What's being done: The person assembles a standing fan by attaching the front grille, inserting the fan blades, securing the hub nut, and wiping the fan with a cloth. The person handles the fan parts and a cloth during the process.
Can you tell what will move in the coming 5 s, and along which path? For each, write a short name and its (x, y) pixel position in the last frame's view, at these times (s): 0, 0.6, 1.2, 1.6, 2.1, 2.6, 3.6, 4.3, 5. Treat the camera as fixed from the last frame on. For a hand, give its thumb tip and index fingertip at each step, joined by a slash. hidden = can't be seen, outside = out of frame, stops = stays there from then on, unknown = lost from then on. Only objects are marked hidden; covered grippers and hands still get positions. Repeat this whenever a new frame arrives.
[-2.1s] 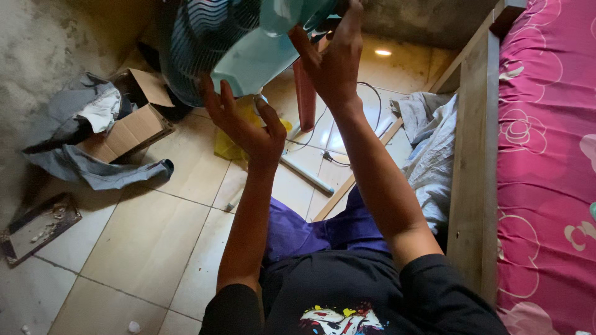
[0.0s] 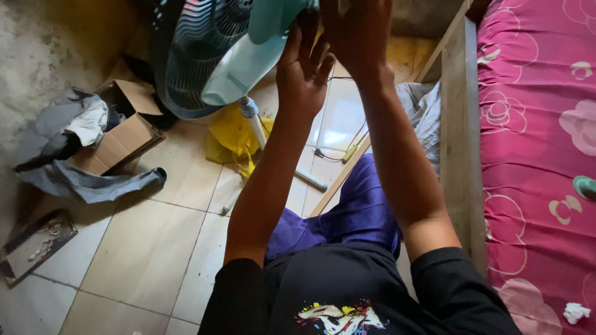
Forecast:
teal plastic fan blade: (259, 42) (248, 49) (224, 44) (236, 26) stops
small teal hub nut: (585, 187) (585, 187) (585, 187) (585, 187) (585, 187) (585, 187) (565, 175) (541, 135) (369, 79)
left hand: (295, 35)/(303, 20) (295, 30)/(304, 22) (287, 29)/(302, 19) (360, 41)/(370, 33) (500, 112)/(509, 110) (526, 170)/(533, 168) (528, 168)/(535, 162) (488, 136)/(493, 124) (352, 86)/(356, 69)
right hand: outside (321, 8)/outside (345, 18)/(346, 9) (402, 35)/(407, 27) (545, 109)/(555, 103) (580, 180)/(595, 179) (556, 173)/(569, 173) (542, 137)/(545, 125) (370, 90)/(380, 68)

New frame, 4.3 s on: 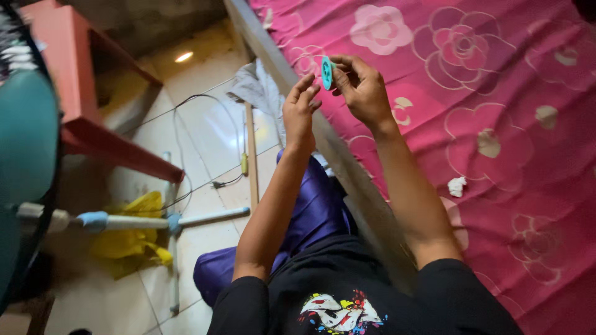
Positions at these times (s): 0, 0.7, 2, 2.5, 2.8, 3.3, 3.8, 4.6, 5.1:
teal plastic fan blade: (23, 140) (23, 140) (51, 152) (59, 153) (53, 156) (52, 157) (48, 162) stops
small teal hub nut: (328, 73) (159, 128) (20, 138) (19, 143) (12, 143) (13, 143) (23, 131) (12, 144) (16, 141)
left hand: (311, 89)/(310, 75) (165, 136)/(156, 119) (84, 182)/(57, 172) (63, 196)/(74, 180) (49, 208)/(73, 182) (50, 206)/(65, 196) (44, 206)/(60, 195) (41, 208)/(56, 197) (42, 209)/(60, 194)
right hand: (334, 70)/(331, 58) (168, 137)/(158, 113) (42, 147)/(30, 122) (41, 149)/(25, 132) (38, 144)/(27, 126) (37, 149)/(23, 131) (47, 140)/(44, 116) (35, 145)/(24, 130) (40, 145)/(35, 124)

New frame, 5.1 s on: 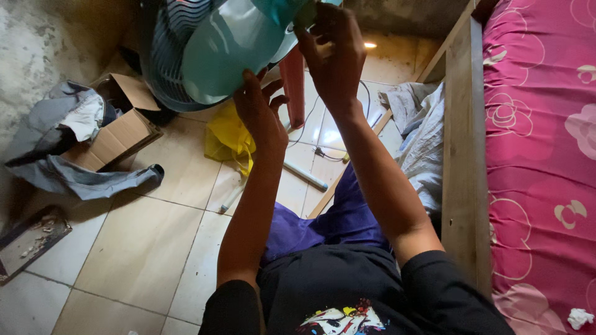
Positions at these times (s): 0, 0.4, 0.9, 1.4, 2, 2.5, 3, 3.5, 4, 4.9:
teal plastic fan blade: (242, 42) (244, 40) (247, 41) (252, 43) (208, 56) (295, 20) (276, 16) (252, 37) (245, 44) (227, 45)
small teal hub nut: (305, 15) (309, 15) (316, 20) (327, 43) (324, 42) (321, 46) (317, 48) (318, 44) (318, 44) (312, 37)
standing fan with dark rear grille: (170, 54) (170, 54) (170, 54) (170, 54) (170, 54) (170, 54) (170, 54) (170, 54) (170, 54) (172, 75)
left hand: (247, 73)/(250, 70) (247, 74)/(248, 72) (249, 74)/(251, 72) (287, 97)/(277, 86) (301, 21)/outside (249, 22)/outside (287, 62)/(273, 42) (270, 78)/(271, 73) (290, 86)/(277, 75) (264, 95)/(263, 83)
right hand: (300, 28)/(315, 11) (304, 30)/(324, 9) (312, 33)/(325, 13) (302, 41)/(327, 24) (306, 29)/(321, 16) (287, 33)/(318, 20) (291, 39)/(316, 18) (285, 35)/(313, 10) (285, 36)/(312, 10) (280, 30)/(311, 6)

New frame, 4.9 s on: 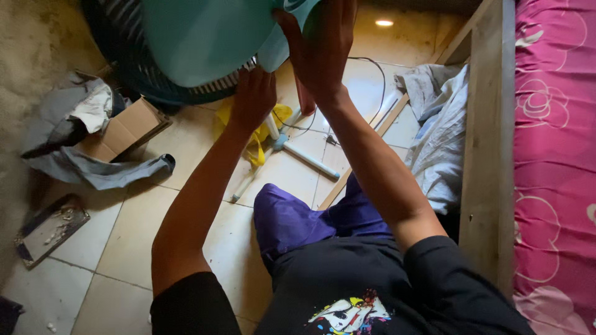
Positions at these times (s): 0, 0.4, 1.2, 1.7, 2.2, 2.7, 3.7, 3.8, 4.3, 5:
teal plastic fan blade: (223, 33) (238, 29) (266, 32) (241, 37) (234, 30) (219, 30) (221, 28) (223, 26) (224, 25) (232, 17)
small teal hub nut: (315, 20) (317, 14) (325, 4) (314, 3) (308, 20) (303, 10) (299, 0) (298, 0) (299, 2) (297, 7)
standing fan with dark rear grille: (154, 70) (168, 70) (208, 63) (166, 63) (149, 60) (148, 66) (147, 66) (144, 62) (146, 62) (149, 47)
left hand: (268, 83)/(266, 70) (276, 89)/(275, 73) (273, 76)/(274, 56) (276, 78)/(272, 60) (275, 86)/(274, 66) (279, 91)/(279, 72) (280, 90)/(280, 72) (280, 90)/(278, 71) (278, 92)/(278, 74) (272, 82)/(269, 56)
right hand: (280, 14)/outside (282, 5)/outside outside outside (277, 15)/outside (271, 3)/outside outside outside (265, 1)/outside (264, 12)/outside

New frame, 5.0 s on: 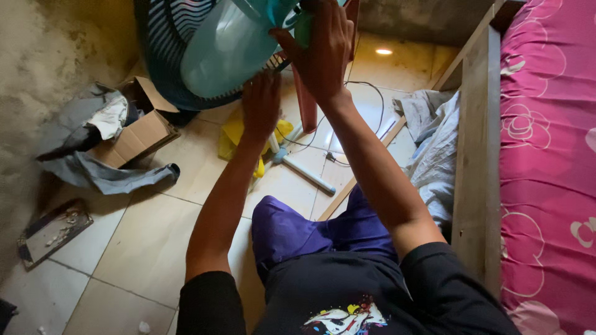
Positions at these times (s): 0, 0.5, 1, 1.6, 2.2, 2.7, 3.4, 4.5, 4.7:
teal plastic fan blade: (244, 37) (251, 41) (255, 42) (255, 42) (254, 43) (250, 44) stops
small teal hub nut: (304, 30) (324, 51) (310, 56) (308, 41) (310, 29) (306, 24) stops
standing fan with dark rear grille: (170, 61) (177, 74) stops
left hand: (277, 97)/(276, 73) (294, 77)/(286, 54) (305, 75)/(301, 55) (307, 73)/(303, 53) (281, 64)/(288, 60) (263, 60)/(283, 52) stops
right hand: (273, 34)/(302, 0) (289, 51)/(321, 28) (313, 43)/(321, 35) (326, 49)/(317, 35) (309, 42)/(324, 25) (308, 34)/(319, 19) (298, 40)/(304, 31) (304, 38)/(322, 20) (304, 37)/(314, 21)

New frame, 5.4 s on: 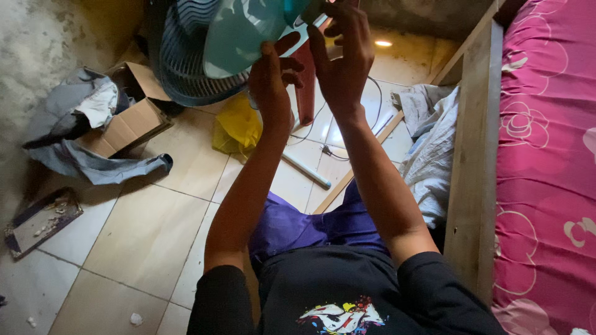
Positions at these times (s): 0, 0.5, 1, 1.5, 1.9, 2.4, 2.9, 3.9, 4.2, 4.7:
right hand: (312, 25)/(325, 8) (321, 21)/(330, 4) (319, 25)/(333, 1) (318, 21)/outside (317, 27)/(341, 3) (314, 31)/(337, 8) (311, 33)/(333, 9) (308, 29)/(325, 7) (313, 22)/outside (319, 17)/outside

